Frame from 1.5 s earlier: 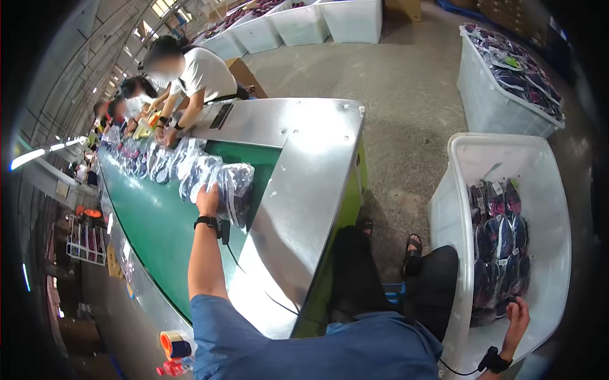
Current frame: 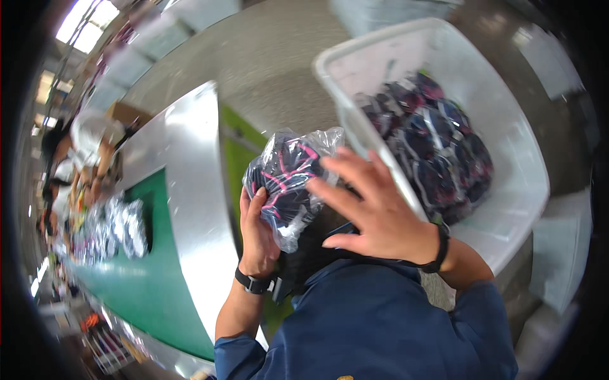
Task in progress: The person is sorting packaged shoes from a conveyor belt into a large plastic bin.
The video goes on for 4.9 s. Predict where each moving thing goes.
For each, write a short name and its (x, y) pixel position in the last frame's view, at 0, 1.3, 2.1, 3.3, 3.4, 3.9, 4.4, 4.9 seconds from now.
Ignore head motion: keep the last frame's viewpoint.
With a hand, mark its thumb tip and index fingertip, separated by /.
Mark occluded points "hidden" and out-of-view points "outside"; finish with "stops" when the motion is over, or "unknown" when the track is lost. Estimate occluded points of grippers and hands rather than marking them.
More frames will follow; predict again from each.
bagged pair of navy and pink shoes: (290, 185) (426, 194) (432, 197) (433, 187) stops
bagged pair of navy and pink shoes: (131, 228) (131, 228) (131, 228) (131, 228) (131, 228) (157, 221) (168, 231) (156, 245)
left hand: (263, 189)/(264, 172) (212, 214)/(212, 209) (217, 212)/(215, 206) (204, 224)/(206, 214) (208, 227)/(210, 218) (159, 229)/(147, 228) (199, 251)/(179, 246) (147, 257)/(155, 242)
right hand: (334, 241)/(315, 184) (429, 208)/(436, 192) (415, 189)/(414, 181) (374, 214)/(387, 180) (381, 214)/(393, 180) (394, 206)/(402, 176) (391, 208)/(401, 179) (381, 210)/(394, 180)

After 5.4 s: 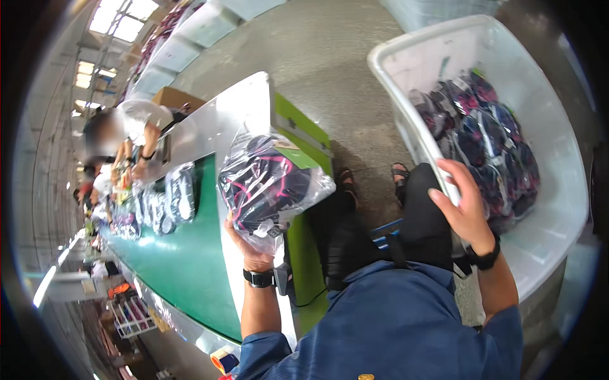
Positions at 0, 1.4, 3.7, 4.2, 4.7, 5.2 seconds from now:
bagged pair of navy and pink shoes: (271, 185) (489, 251) hidden hidden hidden hidden
bagged pair of navy and pink shoes: (181, 193) hidden (206, 181) (197, 216) (219, 212) (232, 212)
left hand: (228, 215)/(248, 194) (286, 198)/(293, 192) (220, 179)/(216, 168) (226, 223)/(211, 210) (187, 246)/(200, 244) (210, 235)/(219, 222)
right hand: (436, 193)/(441, 160) (505, 248)/(502, 245) (474, 190)/(474, 178) (455, 177)/(453, 155) (458, 175)/(454, 158) (427, 188)/(422, 171)

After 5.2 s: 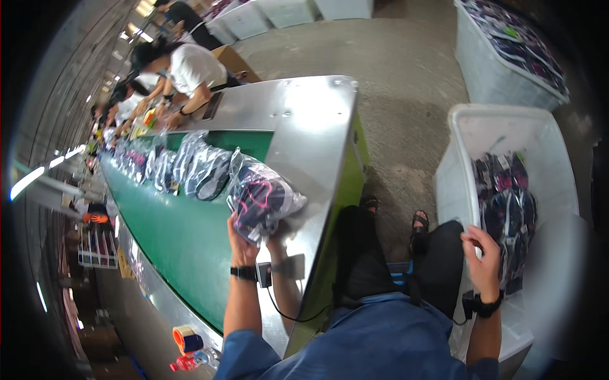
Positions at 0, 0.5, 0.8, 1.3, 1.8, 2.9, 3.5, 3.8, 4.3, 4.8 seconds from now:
bagged pair of navy and pink shoes: (262, 198) (375, 245) (413, 284) (529, 275) (526, 283) stops
bagged pair of navy and pink shoes: (207, 173) (207, 173) hidden hidden hidden (231, 180) (246, 215) (304, 202) (490, 263) (514, 287)
left hand: (234, 212)/(249, 203) (343, 230)/(360, 221) (446, 261)/(445, 239) (400, 223)/(405, 217) (353, 235)/(359, 223) (257, 210)/(237, 199) (217, 230)/(233, 215) (262, 216)/(278, 205) (424, 252)/(433, 236) (321, 193)/(325, 188)
right hand: (469, 243)/(470, 227) (472, 217)/(465, 200) (471, 265)/(458, 262) (531, 313)/(530, 300) (511, 269)/(502, 267) (474, 249)/(485, 233) (473, 244)/(482, 228) (471, 245)/(475, 227) (508, 279)/(503, 260) (502, 304)/(505, 306)

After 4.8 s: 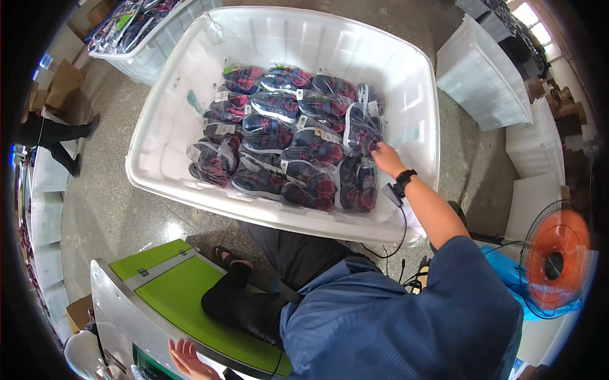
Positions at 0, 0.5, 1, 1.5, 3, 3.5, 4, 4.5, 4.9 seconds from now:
bagged pair of navy and pink shoes: hidden hidden hidden hidden (156, 354) (165, 350) (223, 362) (223, 344) (219, 333)
left hand: (172, 352)/(172, 339) (174, 359)/(176, 352) (174, 362)/(183, 359) (177, 361)/(185, 360) (154, 374)/(152, 379) (169, 366)/(177, 367) outside outside/(207, 376) (212, 368)/(209, 345)
right hand: (373, 150)/(380, 143) (349, 130)/(350, 117) (357, 136)/(352, 122) (365, 114)/(367, 101) (251, 252)/(246, 250) (254, 297)/(245, 286) (237, 320)/(223, 317) (225, 337)/(207, 327) (223, 357)/(204, 334)

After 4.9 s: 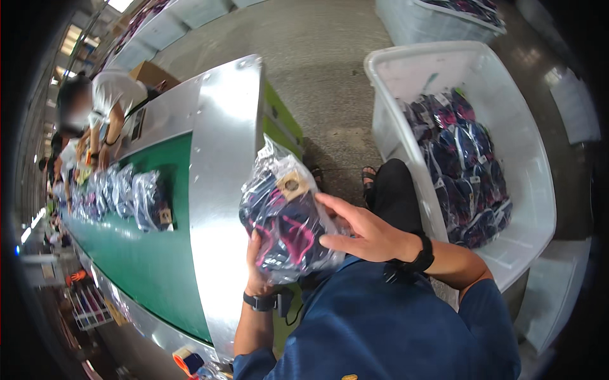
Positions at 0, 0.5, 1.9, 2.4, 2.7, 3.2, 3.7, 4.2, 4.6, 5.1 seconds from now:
bagged pair of navy and pink shoes: (285, 217) (366, 254) (479, 100) hidden hidden hidden hidden hidden hidden (475, 101)
bagged pair of navy and pink shoes with green tag: (150, 199) (150, 199) (150, 199) (150, 199) (174, 199) (190, 190) (202, 225) (199, 225) (224, 227) (328, 235)
left hand: (251, 230)/(276, 214) (325, 216)/(346, 212) (292, 209)/(311, 202) (241, 216)/(244, 202) (174, 201)/(161, 199) (174, 214)/(179, 218) (176, 267)/(176, 256) (182, 247)/(175, 248) (203, 260)/(202, 246) (290, 248)/(294, 195)
right hand: (326, 237)/(315, 203) (386, 219)/(372, 201) (496, 127)/(493, 128) (485, 151)/(476, 147) (474, 142)/(466, 139) (445, 148)/(437, 146) (400, 153)/(393, 151) (391, 169)/(383, 165) (391, 172)/(383, 166) (370, 187)/(355, 180)

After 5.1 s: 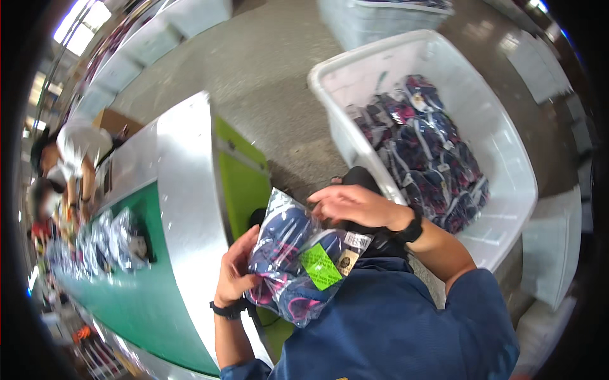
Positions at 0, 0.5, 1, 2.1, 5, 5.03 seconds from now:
bagged pair of navy and pink shoes with green tag: (300, 258) (351, 199) (403, 100) stops
bagged pair of navy and pink shoes: (128, 239) (128, 239) (128, 239) (149, 235) (381, 103) (381, 103)
left hand: (263, 281)/(257, 230) (245, 246)/(241, 225) (225, 273)/(222, 259) (137, 253)/(133, 260) (207, 266)/(205, 253) (206, 265)/(204, 252)
right hand: (325, 209)/(312, 204) (399, 158)/(387, 161) (419, 113)/(419, 114) (359, 165)/(360, 155) (392, 136)/(389, 139) (387, 138)/(385, 140)

